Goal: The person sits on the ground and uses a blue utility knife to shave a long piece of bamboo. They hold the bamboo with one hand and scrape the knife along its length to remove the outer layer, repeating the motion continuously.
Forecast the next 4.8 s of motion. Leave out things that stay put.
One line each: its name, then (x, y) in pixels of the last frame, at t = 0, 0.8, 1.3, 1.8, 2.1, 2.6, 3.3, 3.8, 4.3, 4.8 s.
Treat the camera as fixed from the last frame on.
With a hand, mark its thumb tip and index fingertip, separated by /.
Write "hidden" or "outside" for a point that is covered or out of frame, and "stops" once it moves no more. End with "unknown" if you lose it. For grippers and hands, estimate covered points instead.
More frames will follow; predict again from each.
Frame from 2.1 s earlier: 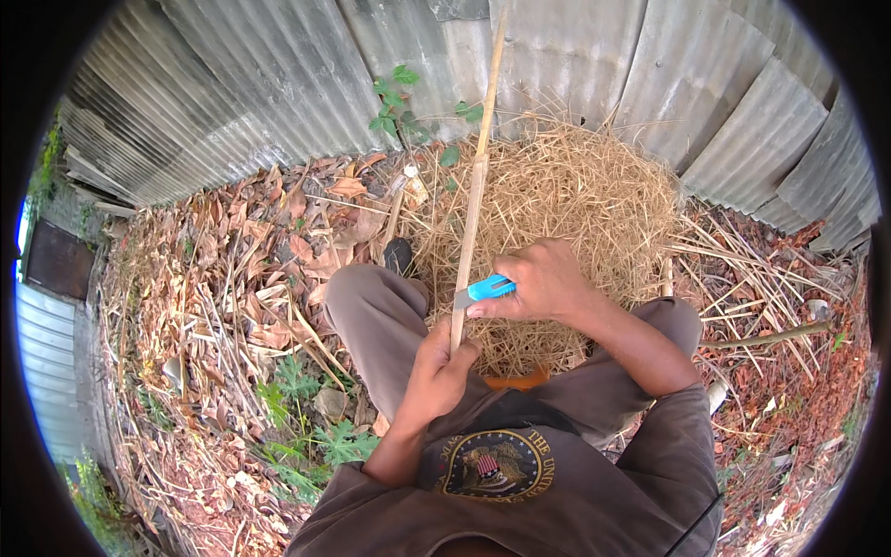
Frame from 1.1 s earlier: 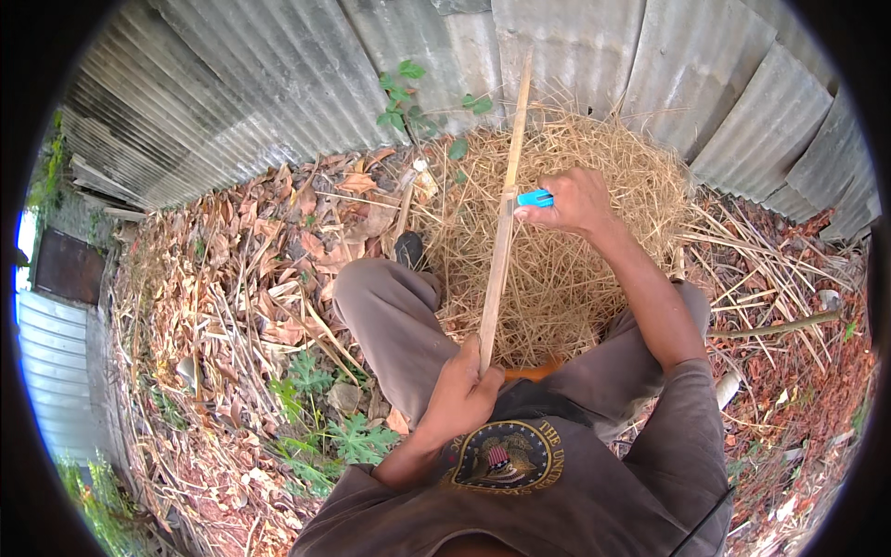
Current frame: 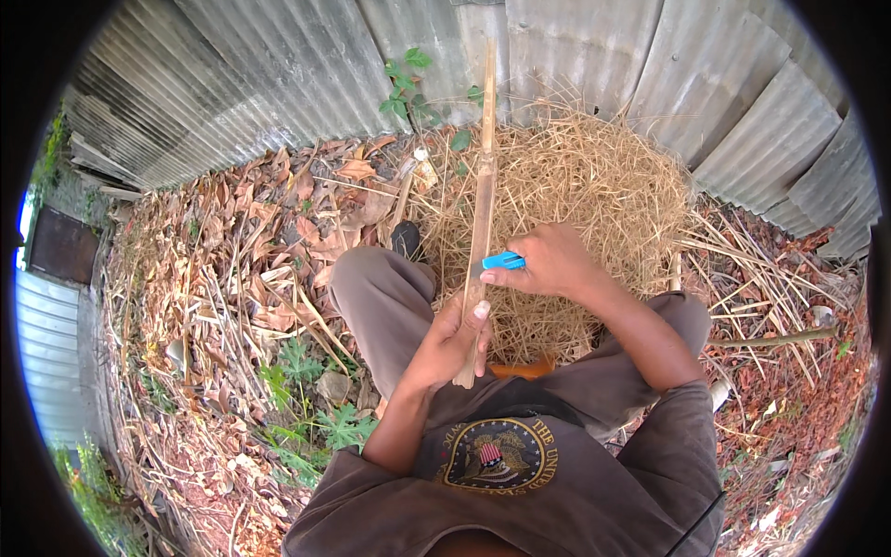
long bamboo strip: (484, 198) (500, 201) (471, 208) (489, 191) (498, 212) (506, 226) (491, 223) (483, 198) (505, 222) (484, 210)
blue utility knife: (505, 262) (531, 208) (610, 143) (513, 235) (529, 197) (536, 201) (535, 209) (499, 270) (532, 201) (573, 162)
left hand: (480, 301)/(488, 311) (495, 323)/(505, 319) (451, 353)/(464, 358) (466, 312)/(481, 326) (468, 324)/(481, 337) (461, 327)/(474, 340) (459, 323)/(470, 340) (454, 303)/(470, 322) (485, 330)/(486, 354) (454, 340)/(461, 356)
right hand: (487, 276)/(530, 265) (509, 233)/(554, 208) (588, 128)/(609, 165) (498, 256)/(531, 231) (511, 217)/(544, 196) (527, 220)/(547, 189) (507, 199)/(533, 228) (479, 294)/(516, 271) (513, 219)/(546, 202) (550, 160)/(571, 181)

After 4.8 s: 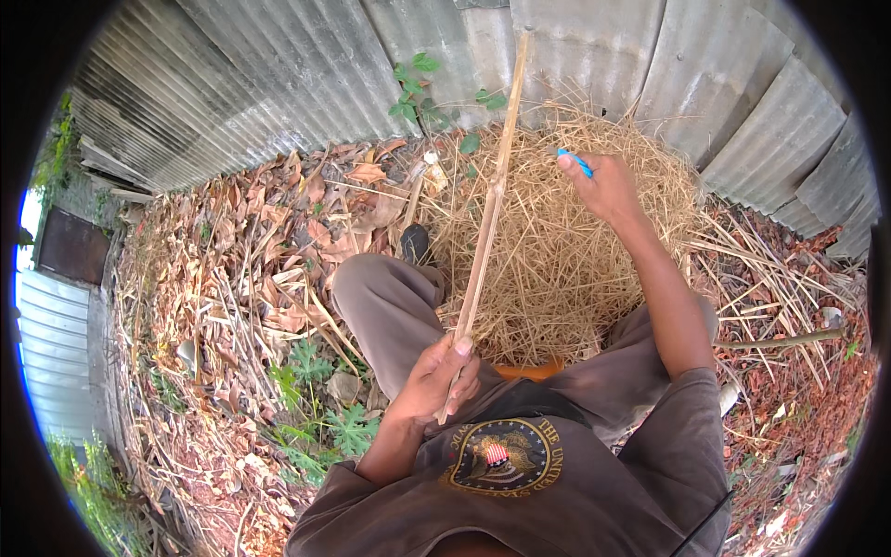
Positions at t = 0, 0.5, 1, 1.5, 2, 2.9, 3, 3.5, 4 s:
long bamboo strip: (491, 212) (491, 179) (497, 179) (497, 187) (559, 253) (505, 202) (507, 205) (565, 283) (515, 212)
blue utility knife: (581, 164) (528, 251) (524, 257) (522, 248) (659, 125) (522, 255) (526, 250) (678, 131) (542, 236)
left hand: (461, 340)/(469, 356) (478, 314)/(489, 333) (483, 318)/(495, 328) (487, 320)/(497, 320) (483, 390)/(489, 401) (481, 321)/(489, 345) (489, 326)/(494, 349) (477, 392)/(481, 408) (499, 341)/(505, 348)
right hand: (557, 163)/(579, 184) (505, 275)/(544, 254) (501, 281)/(539, 260) (501, 274)/(542, 241) (631, 106)/(646, 145) (500, 275)/(546, 257) (509, 261)/(551, 242) (645, 112)/(656, 152) (521, 258)/(555, 245)

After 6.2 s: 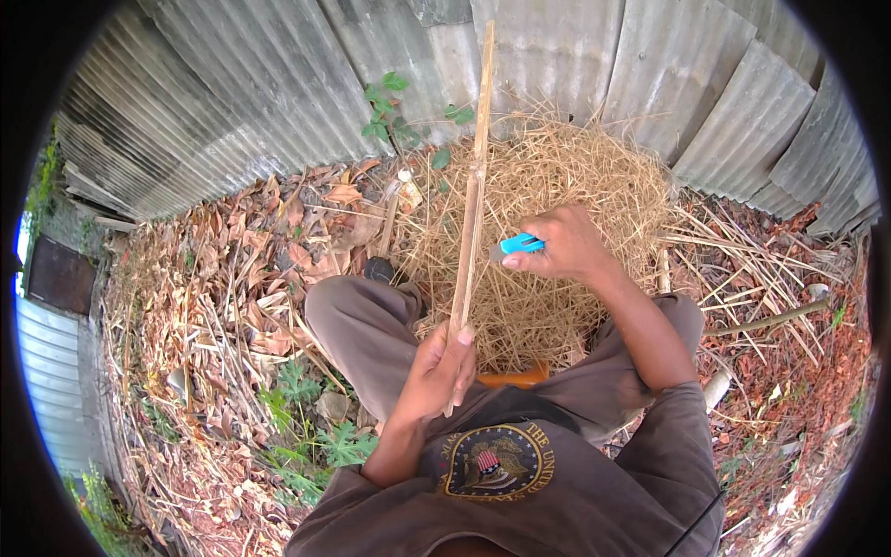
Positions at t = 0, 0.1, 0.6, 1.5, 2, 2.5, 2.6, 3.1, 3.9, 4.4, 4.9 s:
long bamboo strip: (475, 201) (484, 201) (490, 235) (498, 202) (512, 216) (515, 226) (507, 236) (461, 204) (476, 208) (482, 212) (483, 244)
blue utility knife: (522, 245) (509, 252) (523, 207) (595, 172) (551, 216) (582, 167) (592, 160) (508, 256) (501, 264) (507, 243) (514, 227)
left hand: (465, 330)/(471, 345) (471, 333)/(479, 341) (467, 358)/(467, 366) (472, 322)/(470, 335) (480, 341)/(479, 352) (479, 353)/(476, 366) (474, 356)/(473, 370) (467, 325)/(469, 332) (481, 334)/(478, 330) (487, 345)/(480, 347) (447, 352)/(433, 343)
right hand: (503, 257)/(538, 243) (490, 270)/(523, 247) (510, 228)/(537, 196) (572, 180)/(585, 176) (539, 217)/(518, 194) (549, 162)/(540, 179) (562, 153)/(557, 169) (499, 263)/(512, 252) (485, 286)/(523, 263) (498, 257)/(528, 227) (504, 247)/(532, 219)

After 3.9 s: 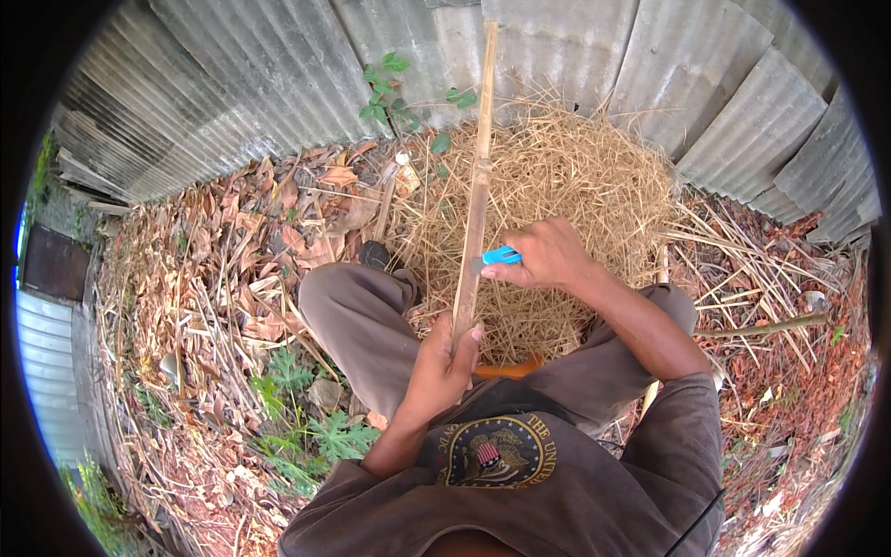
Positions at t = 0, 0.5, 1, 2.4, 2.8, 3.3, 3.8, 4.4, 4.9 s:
long bamboo strip: (479, 198) (485, 202) (484, 235) (486, 213) (493, 226) (454, 218) (483, 214) (486, 245) (544, 243)
blue utility knife: (503, 256) (509, 234) (516, 217) (516, 223) (525, 204) (505, 255) (508, 230) (520, 224) (585, 151)
left hand: (480, 330)/(477, 325) (486, 341)/(478, 343) (443, 345)/(429, 335) (477, 346)/(477, 350) (467, 351)/(467, 351) (449, 348)/(450, 351) (473, 354)/(472, 353) (446, 358)/(451, 359) (511, 380)/(511, 382)
right hand: (486, 280)/(525, 256) (499, 249)/(531, 218) (505, 238)/(535, 210) (496, 241)/(534, 224) (511, 217)/(547, 192) (488, 272)/(526, 254) (490, 249)/(530, 233) (508, 244)/(538, 216) (589, 148)/(587, 196)

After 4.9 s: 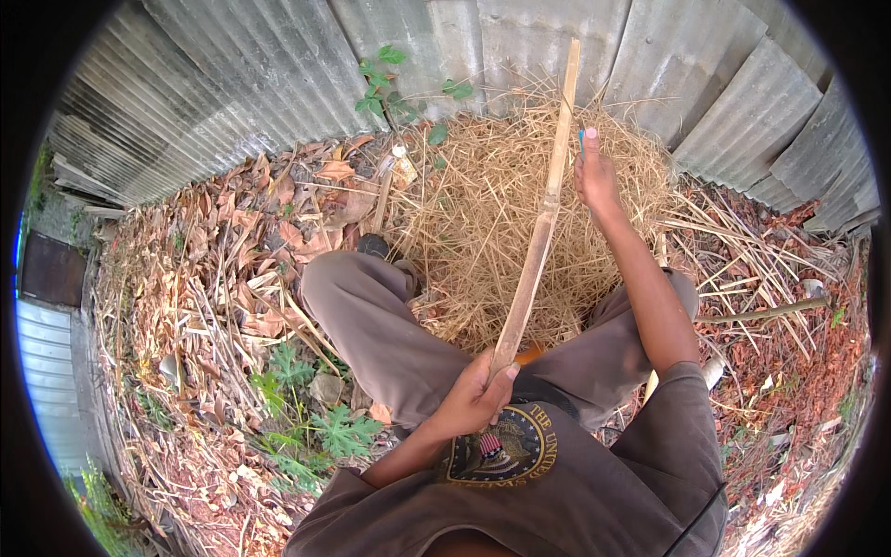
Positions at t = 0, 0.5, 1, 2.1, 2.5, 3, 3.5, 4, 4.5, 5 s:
long bamboo strip: (544, 228) (506, 202) (496, 237) (486, 230) (423, 211) (494, 191) (495, 201) (469, 195) (484, 186) (487, 192)
blue utility knife: (582, 138) (534, 205) (532, 206) (524, 202) (601, 149) (534, 193) (528, 179) (503, 203) (519, 187) (518, 184)
left hand: (515, 366)/(514, 368) (491, 349)/(493, 344) (462, 356)/(464, 347) (452, 356)/(453, 350) (427, 351)/(427, 353) (487, 344)/(487, 338) (485, 345)/(490, 344) (465, 320)/(453, 321) (481, 328)/(474, 331) (485, 340)/(472, 340)
right hand: (586, 135)/(585, 183) (513, 220)/(553, 212) (523, 229)/(548, 192) (513, 219)/(542, 184) (580, 132)/(600, 164) (510, 191)/(534, 217) (506, 196)/(541, 177) (504, 174)/(522, 221) (499, 183)/(520, 213) (501, 189)/(524, 200)

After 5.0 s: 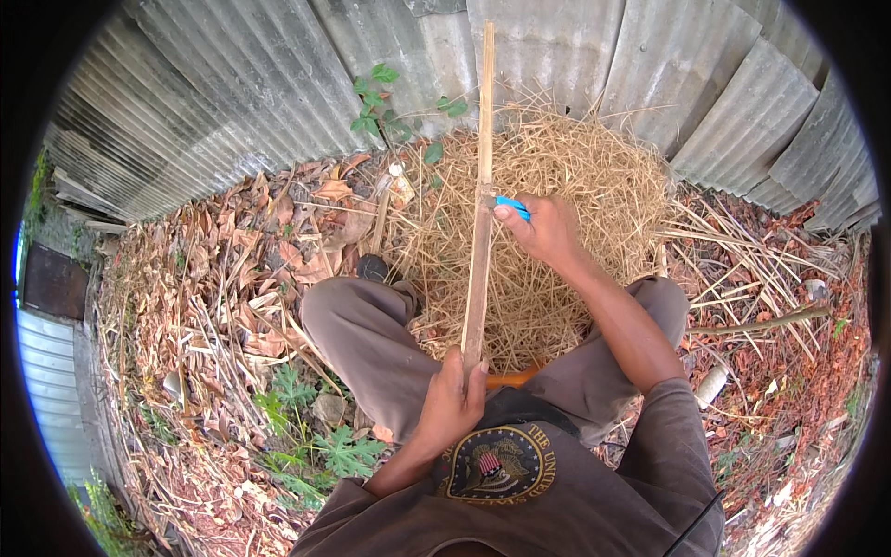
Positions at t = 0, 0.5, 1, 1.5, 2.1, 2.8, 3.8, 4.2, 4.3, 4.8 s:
long bamboo strip: (483, 217) (451, 262) (480, 233) (467, 282) (471, 237) (459, 231) (482, 247) (459, 236) (462, 224) (471, 209)
blue utility knife: (514, 207) (586, 156) (519, 228) (581, 147) (487, 302) (482, 285) (513, 207) (559, 169) (546, 191) (494, 257)
left hand: (483, 366)/(470, 366) (433, 392)/(428, 392) (462, 380)/(460, 376) (449, 420)/(450, 421) (439, 348)/(458, 369) (440, 343)/(460, 366) (455, 364)/(468, 389) (418, 362)/(437, 388) (420, 352)/(439, 377) (459, 344)/(468, 365)
right hand: (496, 215)/(521, 222) (566, 149)/(591, 171) (494, 226)/(519, 251) (559, 147)/(586, 170) (470, 323)/(508, 299) (466, 296)/(509, 278) (523, 180)/(552, 192) (531, 165)/(561, 191) (515, 200)/(546, 214) (481, 252)/(527, 240)

